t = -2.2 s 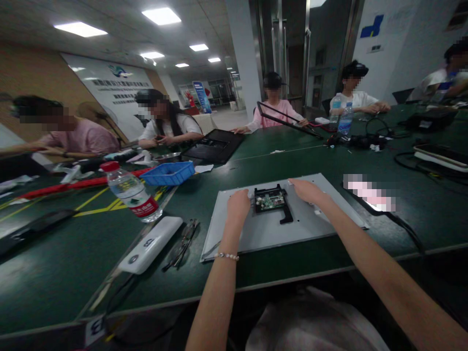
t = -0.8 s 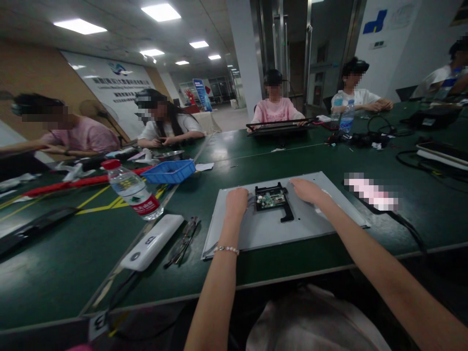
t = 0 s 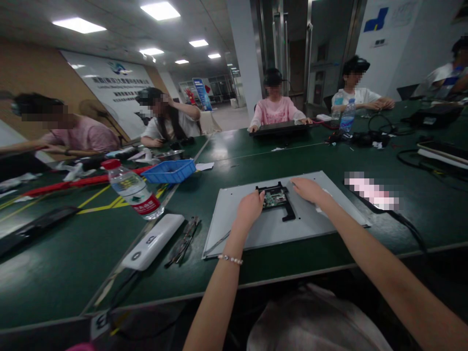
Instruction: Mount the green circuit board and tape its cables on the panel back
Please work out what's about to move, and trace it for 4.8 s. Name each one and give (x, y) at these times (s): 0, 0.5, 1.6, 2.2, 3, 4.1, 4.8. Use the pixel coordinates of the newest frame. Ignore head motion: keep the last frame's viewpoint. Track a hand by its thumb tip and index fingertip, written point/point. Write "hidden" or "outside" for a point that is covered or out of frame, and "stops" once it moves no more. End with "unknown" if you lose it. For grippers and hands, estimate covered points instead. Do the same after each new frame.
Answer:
long white tape strip: hidden hidden hidden hidden hidden (310, 188) (290, 204)
left hand: (263, 194)/(259, 197) (271, 200)/(261, 194) (271, 201)/(260, 194) (271, 201)/(260, 193) (270, 200)/(260, 192) (259, 190)/(251, 183) (269, 196)/(269, 184)
right hand: (295, 186)/(290, 181) (293, 183)/(293, 184) (277, 187)/(276, 189) (276, 185)/(275, 189) (277, 184)/(274, 186) (321, 190)/(319, 188) (299, 199)/(297, 200)

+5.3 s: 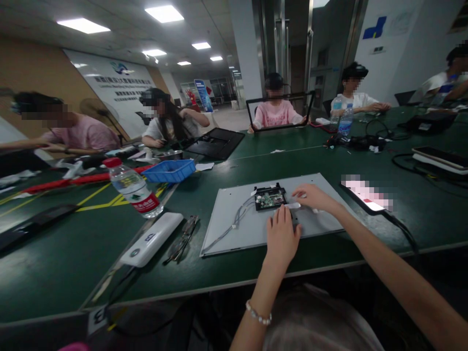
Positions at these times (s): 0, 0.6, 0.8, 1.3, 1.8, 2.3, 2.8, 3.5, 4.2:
long white tape strip: (292, 206) (287, 209) (288, 208) (292, 207) (305, 188) (305, 191) (309, 185) (309, 187) (308, 189)
right hand: (297, 200)/(293, 199) (293, 221)/(290, 209) (294, 222)/(292, 210) (303, 205)/(298, 192) (313, 192)/(310, 191) (311, 197)/(306, 191) (304, 200)/(300, 191) (274, 187)/(270, 185) (273, 185)/(271, 187)

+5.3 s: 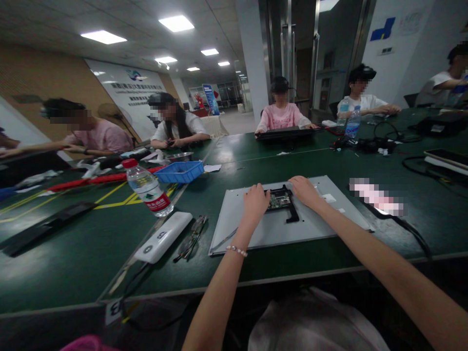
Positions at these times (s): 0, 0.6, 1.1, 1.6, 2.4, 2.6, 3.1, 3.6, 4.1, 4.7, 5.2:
smartphone with lit screen: (375, 198) (375, 198) (375, 198) (375, 198) (375, 198) (375, 198) (371, 192) (388, 192) (422, 176) (391, 187) (374, 195)
left hand: (269, 192)/(263, 190) (275, 199)/(267, 196) (274, 200)/(265, 192) (273, 201)/(263, 192) (274, 200)/(265, 193) (274, 199)/(264, 191) (286, 194)/(278, 181) (381, 202)/(382, 196) (396, 199)/(403, 189) (396, 227)/(398, 220) (436, 313)/(426, 291)
right hand: (295, 185)/(288, 182) (296, 188)/(289, 183) (302, 185)/(294, 182) (295, 188)/(291, 186) (293, 187)/(294, 190) (293, 187)/(292, 186) (374, 204)/(390, 183) (386, 205)/(416, 184) (405, 213)/outside (387, 202)/(419, 179) (375, 206)/(394, 192)

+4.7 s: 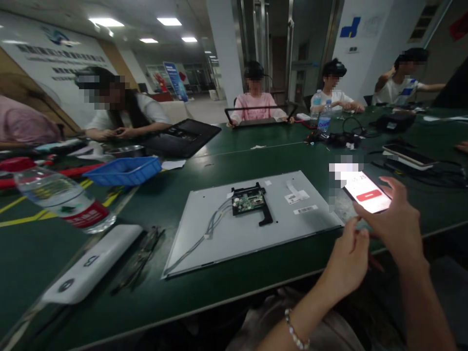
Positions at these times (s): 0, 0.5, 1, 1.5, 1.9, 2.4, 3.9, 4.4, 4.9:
smartphone with lit screen: (362, 189) (344, 195) (343, 196) (342, 198) (345, 203) (345, 203) (345, 203) (345, 203) (340, 202)
short white tape strip: (268, 182) (268, 182) (268, 182) (268, 182) (268, 182) hidden (249, 191) stops
left hand: (367, 232)/(367, 222) (400, 312)/(390, 288) (388, 330)/(382, 318) (377, 347)/(374, 334) (268, 216)/(272, 219) (235, 200)/(235, 198) (241, 204)/(236, 199) stops
right hand: (357, 204)/(384, 180) (345, 205)/(360, 191) (343, 207)/(359, 188) (339, 206)/(356, 184) (288, 199)/(282, 184) (269, 187)/(269, 189) (254, 192)/(249, 190) (305, 195)/(304, 180) unknown

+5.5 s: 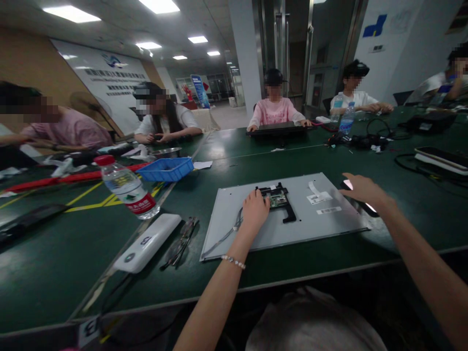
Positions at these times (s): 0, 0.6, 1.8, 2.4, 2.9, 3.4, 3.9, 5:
long white tape strip: (313, 186) (313, 188) (294, 206) (292, 207) (290, 209) (294, 206) (304, 190) (317, 194)
left hand: (267, 198)/(260, 191) (267, 198)/(260, 192) (292, 215)/(284, 201) (304, 226)/(296, 209) (303, 226)/(295, 210) (305, 227)/(294, 211) stops
right hand: (340, 191)/(344, 175) (315, 185)/(309, 185) (301, 202)/(297, 202) (300, 215)/(290, 206) (302, 218)/(292, 210) (300, 202)/(293, 197) (317, 188)/(314, 187) (274, 187)/(271, 189)

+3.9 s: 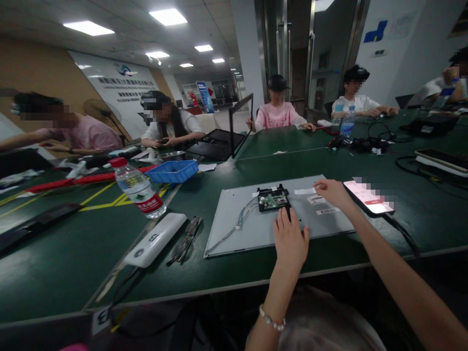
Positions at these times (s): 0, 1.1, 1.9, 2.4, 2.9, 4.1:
long white tape strip: (304, 191) (316, 194) hidden hidden hidden hidden
short white tape strip: (274, 189) (274, 189) hidden hidden hidden (291, 185)
left hand: (304, 227)/(293, 210) (305, 228)/(293, 212) (257, 195)/(254, 197) (255, 195)/(256, 199) (257, 195)/(257, 197) (251, 196)/(257, 192)
right hand: (317, 190)/(314, 189) (275, 188)/(272, 190) (291, 183)/(289, 185) (291, 183)/(290, 186) (288, 186)/(288, 185) (296, 190)/(297, 177)

